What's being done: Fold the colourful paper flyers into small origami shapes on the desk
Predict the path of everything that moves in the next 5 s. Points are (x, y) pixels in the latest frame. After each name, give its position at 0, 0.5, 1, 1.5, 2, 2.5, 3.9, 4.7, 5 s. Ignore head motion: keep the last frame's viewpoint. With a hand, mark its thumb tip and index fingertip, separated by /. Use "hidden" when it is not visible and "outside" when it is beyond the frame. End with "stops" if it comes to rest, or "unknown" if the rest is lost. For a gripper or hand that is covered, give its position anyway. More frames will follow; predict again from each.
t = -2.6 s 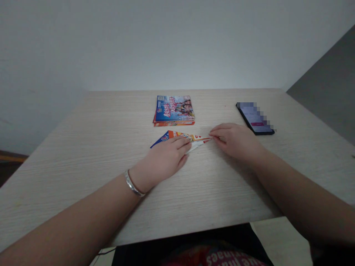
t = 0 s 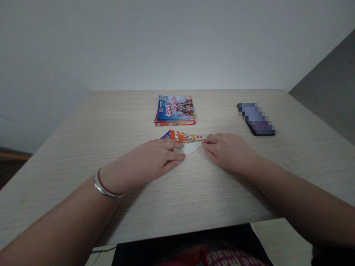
colourful blue and orange paper flyer: (182, 140) (185, 135) (184, 137) (188, 136) stops
left hand: (181, 162)/(185, 161) (180, 157)/(184, 150) (179, 158)/(177, 158) (177, 156)/(178, 152) (179, 156)/(183, 150) (182, 159)/(185, 149) (183, 162)/(187, 151) (174, 155)/(181, 150) (167, 153)/(178, 149)
right hand: (206, 149)/(205, 148) (208, 148)/(210, 151) (208, 149)/(210, 150) (210, 148)/(214, 151) (197, 153)/(190, 150) (204, 148)/(197, 149) (224, 140)/(217, 145) (210, 147)/(202, 147) (211, 147)/(203, 147)

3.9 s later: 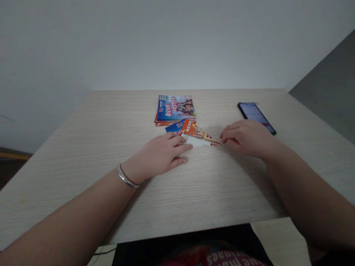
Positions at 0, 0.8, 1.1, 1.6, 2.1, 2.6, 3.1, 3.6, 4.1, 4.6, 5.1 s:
colourful blue and orange paper flyer: (188, 134) (190, 133) (189, 133) (189, 134) (189, 134) (188, 133) (187, 137) (190, 137) (190, 137) (190, 142) (190, 141)
left hand: (187, 160)/(191, 150) (178, 153)/(185, 148) (171, 152)/(182, 148) (176, 146)/(174, 145) (179, 147)/(176, 146) (182, 145)/(177, 134) (182, 145)/(176, 132) (184, 148)/(189, 135) (183, 150)/(189, 146) (182, 154)/(183, 135) (183, 150)/(182, 134)
right hand: (227, 139)/(221, 144) (214, 146)/(205, 146) (215, 146)/(206, 146) (214, 146)/(207, 147) (211, 140)/(209, 135) (205, 140)/(206, 136) (201, 147)/(197, 138) (201, 145)/(195, 132) (207, 141)/(201, 137) (208, 157)/(199, 136) (211, 141)/(212, 140)

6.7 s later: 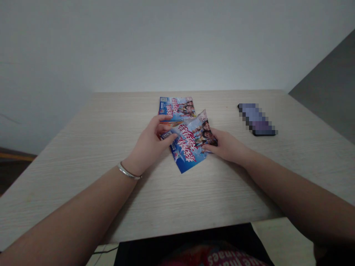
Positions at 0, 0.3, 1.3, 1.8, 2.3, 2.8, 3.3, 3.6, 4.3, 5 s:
colourful blue and orange paper flyer: (190, 141) (191, 145) (190, 142) (190, 140) (190, 140) (190, 139) (194, 137) stops
left hand: (176, 136)/(174, 122) (176, 140)/(182, 132) (177, 140)/(175, 128) (184, 168)/(194, 154) (183, 172)/(192, 149) (183, 163)/(189, 151) (181, 154)/(185, 151) (178, 150)/(179, 150) (179, 152)/(178, 134) (181, 156)/(184, 146)
right hand: (203, 147)/(198, 137) (201, 143)/(200, 142) (207, 142)/(206, 127) (207, 145)/(204, 139) (209, 139)/(199, 130) (203, 154)/(200, 150) (204, 157)/(196, 154) (205, 152)/(206, 155) (200, 158)/(203, 157) (204, 150)/(203, 149)

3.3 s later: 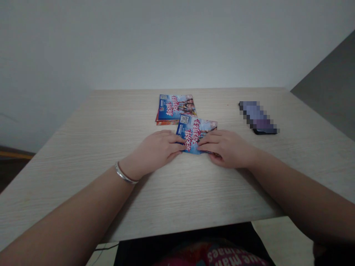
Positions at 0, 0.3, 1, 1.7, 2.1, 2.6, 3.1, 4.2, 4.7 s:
left hand: (182, 152)/(186, 149) (179, 148)/(180, 148) (181, 151)/(179, 132) (182, 154)/(185, 145) (181, 149)/(180, 150) (182, 145)/(176, 149) (181, 146)/(177, 147) (178, 150)/(177, 149) (180, 145)/(177, 147)
right hand: (206, 155)/(198, 152) (207, 150)/(208, 153) (202, 157)/(205, 155) (206, 149)/(205, 147) (201, 146)/(199, 147) (197, 143)/(201, 145) (200, 144)/(202, 145) (204, 146)/(208, 153) (204, 141)/(209, 145)

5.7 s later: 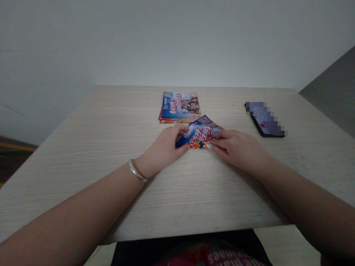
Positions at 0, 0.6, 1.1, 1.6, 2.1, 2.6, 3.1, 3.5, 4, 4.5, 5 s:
colourful blue and orange paper flyer: (201, 134) (203, 133) (205, 128) (206, 129) (208, 134) stops
left hand: (188, 145)/(188, 132) (188, 142)/(188, 143) (194, 157)/(197, 141) (191, 157)/(193, 139) (193, 163)/(201, 147) (185, 164)/(197, 150) (186, 168)/(195, 147) (188, 168)/(193, 149) (190, 166)/(192, 149) (189, 165)/(192, 148) (188, 157)/(187, 149)
right hand: (212, 147)/(212, 147) (213, 145)/(212, 144) (213, 142)/(214, 140) (215, 145)/(209, 140) (212, 149)/(215, 148) (207, 143)/(208, 145) (203, 142)/(208, 144) stops

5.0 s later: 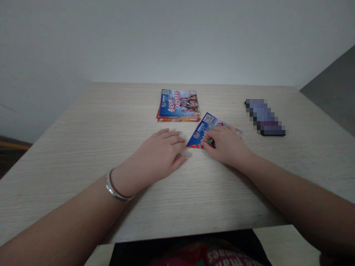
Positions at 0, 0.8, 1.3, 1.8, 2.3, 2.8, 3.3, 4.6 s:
colourful blue and orange paper flyer: (206, 132) (207, 130) (205, 129) (204, 129) (199, 128) (200, 128) (197, 126) (202, 128)
left hand: (187, 158)/(186, 149) (195, 164)/(197, 148) (194, 160)/(195, 150) (195, 163)/(193, 150) (196, 161)/(193, 146) (197, 162)/(198, 144) (197, 163)/(198, 143) (188, 160)/(183, 154)
right hand: (204, 142)/(207, 145) (206, 137)/(212, 140) (209, 135)/(214, 126) (212, 135)/(216, 130) (210, 131)/(209, 132) (215, 143)/(207, 139) (213, 138)/(205, 135) (215, 144)/(205, 141)

